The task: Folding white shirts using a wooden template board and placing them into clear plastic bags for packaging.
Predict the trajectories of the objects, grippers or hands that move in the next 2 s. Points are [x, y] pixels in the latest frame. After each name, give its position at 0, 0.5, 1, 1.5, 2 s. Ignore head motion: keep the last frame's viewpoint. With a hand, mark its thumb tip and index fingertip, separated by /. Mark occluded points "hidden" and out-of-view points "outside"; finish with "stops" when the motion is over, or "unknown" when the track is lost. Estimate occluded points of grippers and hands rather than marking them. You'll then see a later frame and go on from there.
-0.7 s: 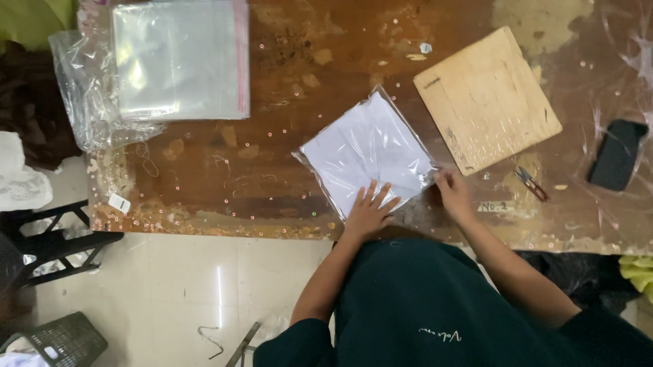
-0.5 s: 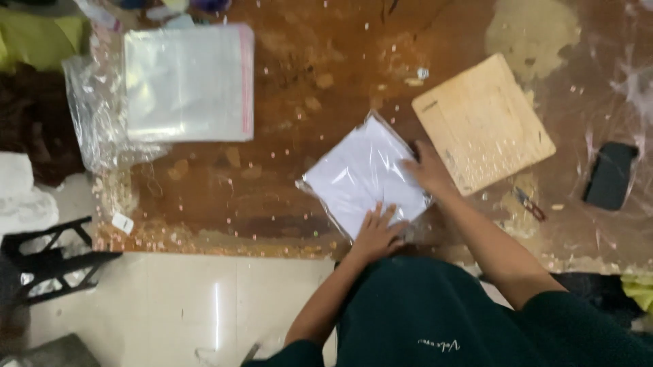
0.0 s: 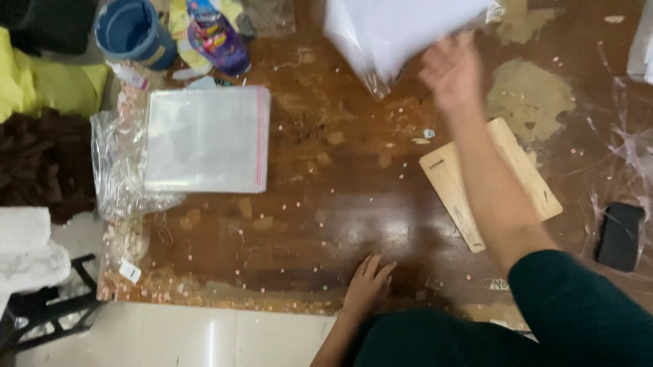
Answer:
left hand: [388, 277]/[394, 263] [405, 286]/[402, 260] [410, 295]/[407, 264] [404, 300]/[403, 274] outside
right hand: [453, 51]/[454, 55] [451, 259]/[444, 265] [443, 289]/[438, 279] outside outside

